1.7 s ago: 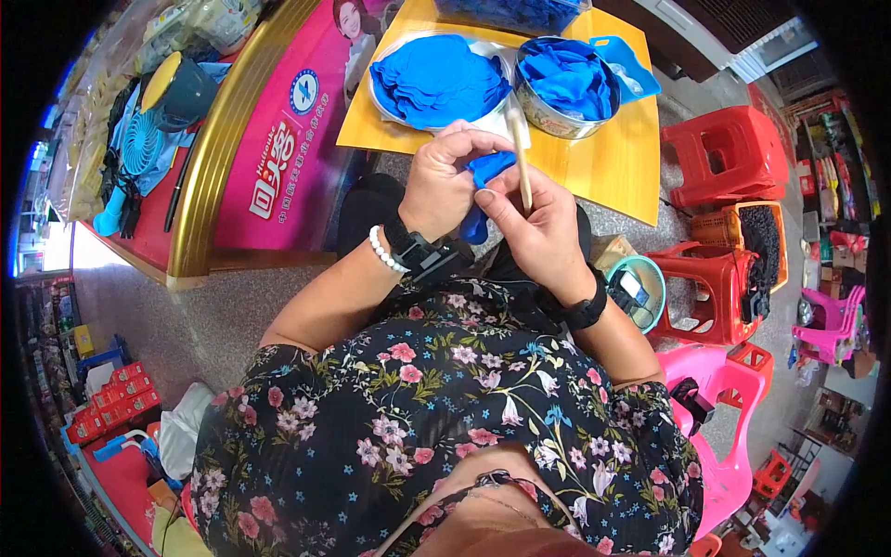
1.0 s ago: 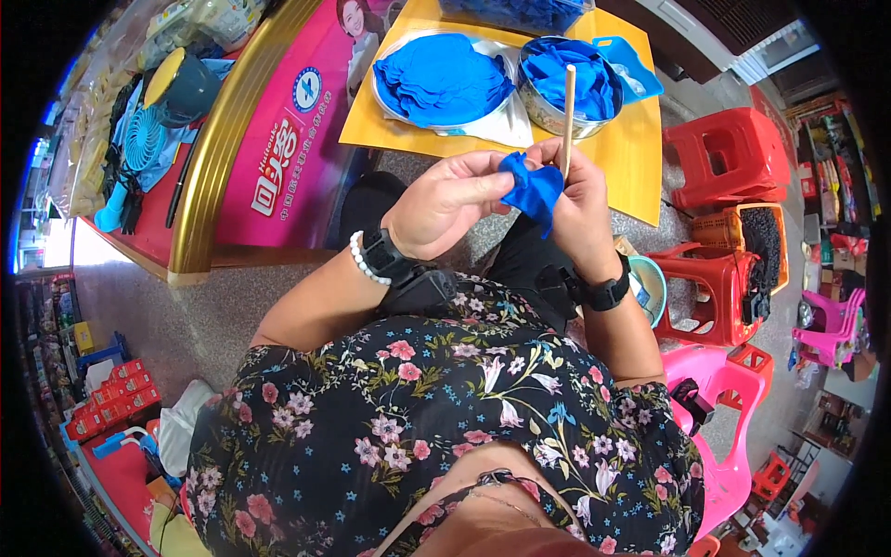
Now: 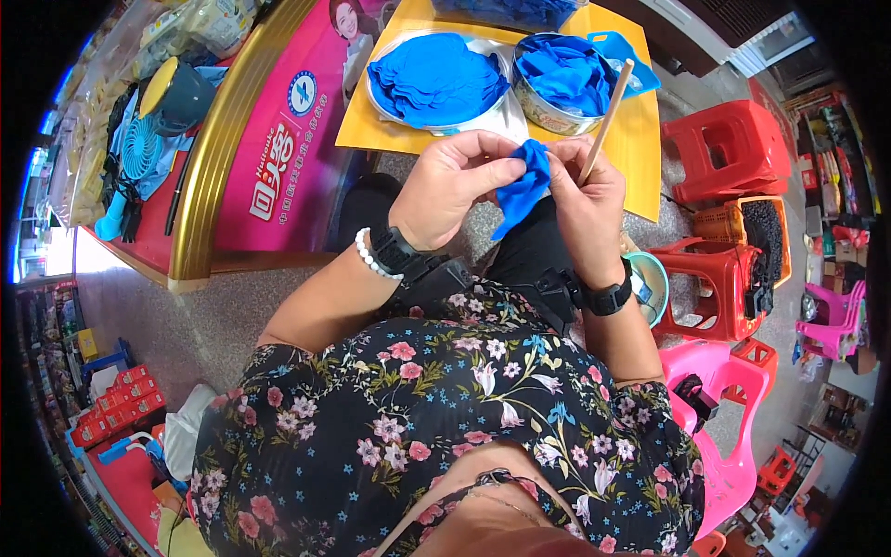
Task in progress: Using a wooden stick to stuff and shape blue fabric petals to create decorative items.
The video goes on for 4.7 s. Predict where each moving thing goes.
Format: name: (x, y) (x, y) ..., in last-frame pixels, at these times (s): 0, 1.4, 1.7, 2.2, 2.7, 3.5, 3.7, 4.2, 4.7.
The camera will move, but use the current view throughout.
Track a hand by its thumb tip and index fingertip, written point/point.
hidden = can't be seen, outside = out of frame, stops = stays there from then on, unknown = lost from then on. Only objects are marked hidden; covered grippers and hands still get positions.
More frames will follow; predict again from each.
blue fabric petal: (525, 185) (516, 154) (519, 167) (518, 150) (517, 147) (538, 159) (526, 169) (533, 167) (533, 157)
wooden stick: (597, 145) (589, 138) (599, 149) (595, 166) (598, 159) (594, 145) (586, 157) (589, 152) (584, 134)
left hand: (513, 157)/(524, 145) (477, 152)/(521, 146) (481, 173)/(523, 157) (499, 133)/(505, 132) (488, 127)/(490, 129) (509, 161)/(521, 158) (507, 156)/(509, 152) (509, 160)/(501, 158) (523, 178)/(518, 161)
right hand: (543, 156)/(540, 150) (548, 148)/(549, 156) (554, 147)/(547, 148) (540, 164)/(542, 164) (548, 157)/(551, 157) (531, 161)/(541, 156) (520, 175)/(531, 164) (530, 163)/(536, 153) (537, 151)/(541, 152)

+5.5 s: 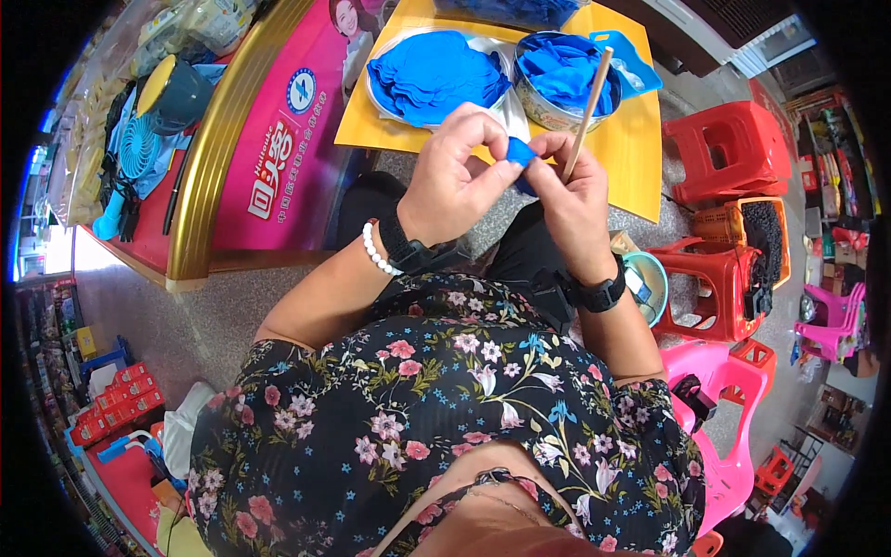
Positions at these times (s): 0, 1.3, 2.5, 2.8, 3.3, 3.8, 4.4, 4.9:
blue fabric petal: (519, 156) (520, 158) (523, 158) (524, 148) (531, 157) (522, 156) (521, 180) (526, 183)
wooden stick: (581, 135) (580, 138) (599, 151) (586, 146) (596, 144) (577, 164) (600, 153) (585, 144)
left hand: (512, 161)/(501, 153) (515, 149)/(510, 148) (506, 134)/(512, 133) (507, 139)/(503, 134) (502, 138)/(524, 140) (517, 149)/(525, 147) (511, 146)/(535, 158) (531, 181)/(530, 177)
right hand: (529, 158)/(531, 152) (533, 163)/(543, 147) (555, 143)/(549, 142) (531, 155)/(529, 156) (538, 161)/(531, 155) (544, 183)/(551, 184) (542, 172)/(546, 176) (546, 173)/(549, 172)

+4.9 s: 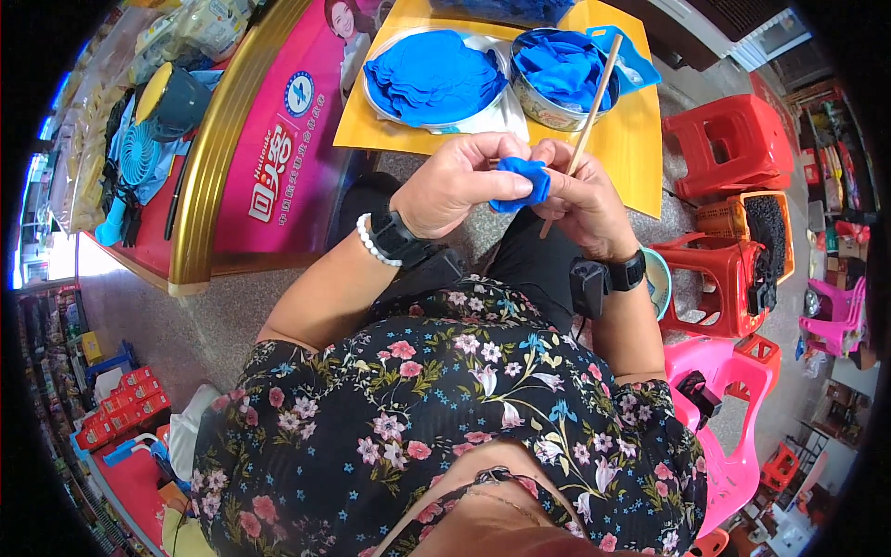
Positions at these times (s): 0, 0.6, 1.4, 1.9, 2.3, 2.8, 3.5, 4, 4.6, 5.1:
blue fabric petal: (522, 181) (526, 158) (525, 168) (527, 153) (521, 163) (520, 144) (522, 148) (525, 134) (522, 136) (522, 146)
wooden stick: (582, 141) (607, 141) (604, 137) (605, 129) (593, 134) (609, 130) (617, 134) (615, 127) (609, 126) (587, 126)
left hand: (527, 179)/(526, 175) (515, 152)/(530, 147) (519, 165)/(533, 163) (529, 156)/(542, 147) (527, 147)/(552, 148) (506, 128)/(531, 125) (507, 135)/(535, 132) (522, 145)/(535, 145) (522, 147)/(527, 143) (513, 151)/(518, 140)
right hand: (543, 171)/(546, 170) (539, 167)/(536, 159) (542, 163)/(540, 163) (545, 156)/(545, 158) (535, 169)/(539, 167) (549, 150)/(547, 143) (561, 138)/(564, 133) (551, 148)/(552, 141) (545, 147)/(545, 140) (542, 151)/(547, 156)

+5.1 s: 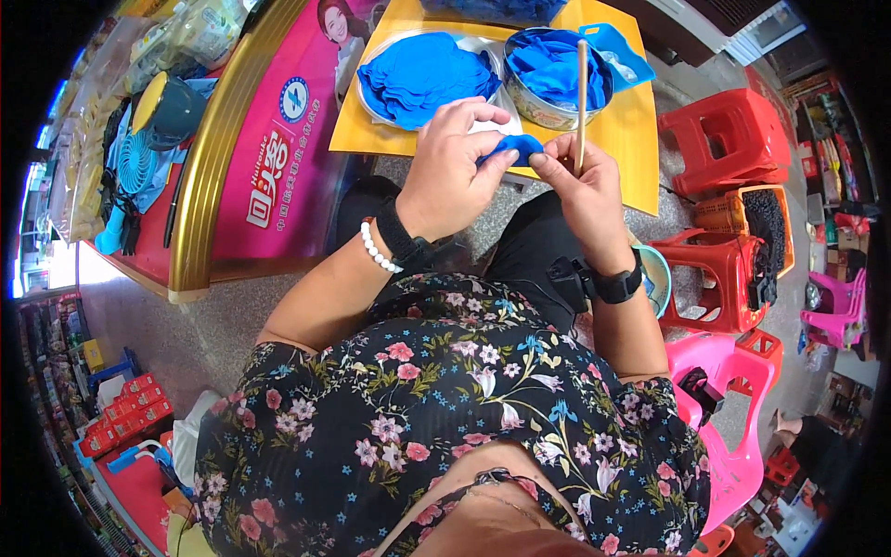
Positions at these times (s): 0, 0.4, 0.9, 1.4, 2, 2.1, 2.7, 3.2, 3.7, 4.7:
blue fabric petal: (515, 148) (491, 139) (534, 155) (536, 168) (515, 139) (519, 143) (529, 160) (540, 138) (512, 152) (471, 105)
wooden stick: (581, 125) (590, 143) (601, 125) (595, 124) (593, 127) (578, 125) (589, 128) (582, 141) (555, 133) (496, 142)
left hand: (507, 153)/(512, 142) (485, 128)/(507, 121) (517, 156)/(536, 161) (525, 174)/(543, 183) (514, 158)/(529, 176) (525, 162)/(530, 187) (536, 211)/(533, 213) (507, 137)/(504, 128) (499, 137)/(498, 134) (458, 108)/(447, 103)
right hand: (536, 151)/(540, 157) (549, 150)/(542, 161) (553, 132)/(549, 137) (550, 134)/(544, 139) (560, 133)/(550, 150) (549, 136)/(538, 153) (542, 141)/(533, 152) (553, 143)/(535, 140) (523, 152)/(513, 164) (526, 189)/(510, 172)

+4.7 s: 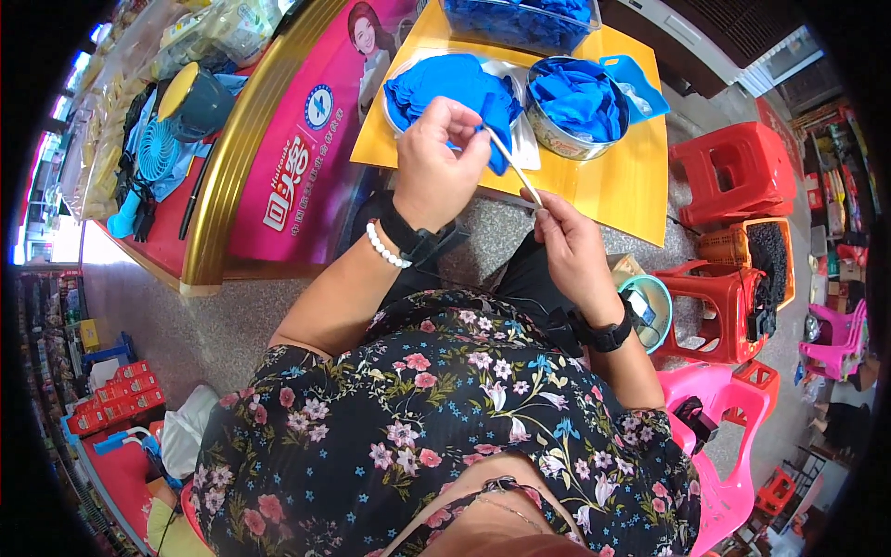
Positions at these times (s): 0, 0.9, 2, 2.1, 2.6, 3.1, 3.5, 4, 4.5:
blue fabric petal: (496, 130) (513, 130) (515, 150) (514, 150) (527, 147) (501, 114) (502, 148) (499, 157) (496, 166)
wooden stick: (515, 167) (538, 179) (541, 190) (539, 189) (548, 195) (554, 188) (740, 416) (720, 496) (706, 490)
left hand: (483, 132)/(472, 126) (503, 132)/(502, 130) (508, 120)/(521, 111) (500, 115)/(508, 110) (505, 113)/(502, 114) (464, 82)/(466, 78) (471, 112)/(476, 108) unknown
right hand: (541, 214)/(527, 197) (553, 205)/(524, 207) (555, 209)/(530, 220) (552, 207)/(529, 220) (558, 204)/(534, 220) (561, 232)/(558, 253) (831, 459)/(791, 422) unknown

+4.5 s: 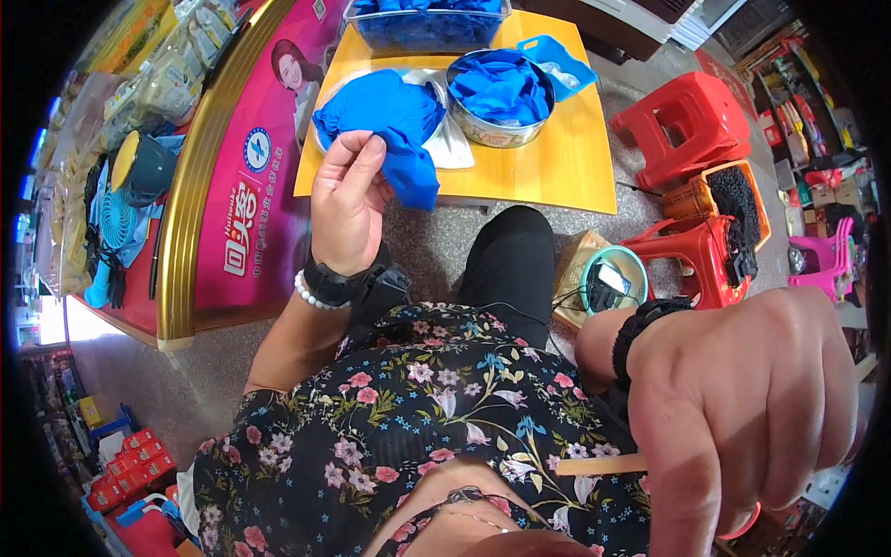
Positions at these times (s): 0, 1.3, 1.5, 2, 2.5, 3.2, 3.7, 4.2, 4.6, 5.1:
blue fabric petal: (409, 170) (429, 169) (440, 168) (446, 172) (454, 179) (457, 169) (432, 179) (438, 190) (445, 188) (449, 179)
wooden stick: (682, 458) (481, 201) (487, 195) (490, 201) (490, 211) (494, 196) (485, 198) (486, 217) (490, 213) hidden
left hand: (370, 140)/(374, 136) (418, 165)/(410, 167) (435, 172)/(422, 175) (438, 180)/(427, 181) (428, 168)/(434, 155) (385, 147)/(386, 143) (421, 154)/(404, 170) (398, 142)/(419, 143) (401, 133)/(415, 129) (408, 140)/(408, 138)
right hand: (825, 442)/(783, 434) (490, 219)/(475, 222) (497, 213)/(477, 219) (492, 210)/(475, 217) (497, 212)/(474, 228) (497, 208)/(480, 219) (498, 223)/(481, 242) (490, 219)/(475, 236) (492, 215)/(477, 232) (498, 215)/(481, 237)

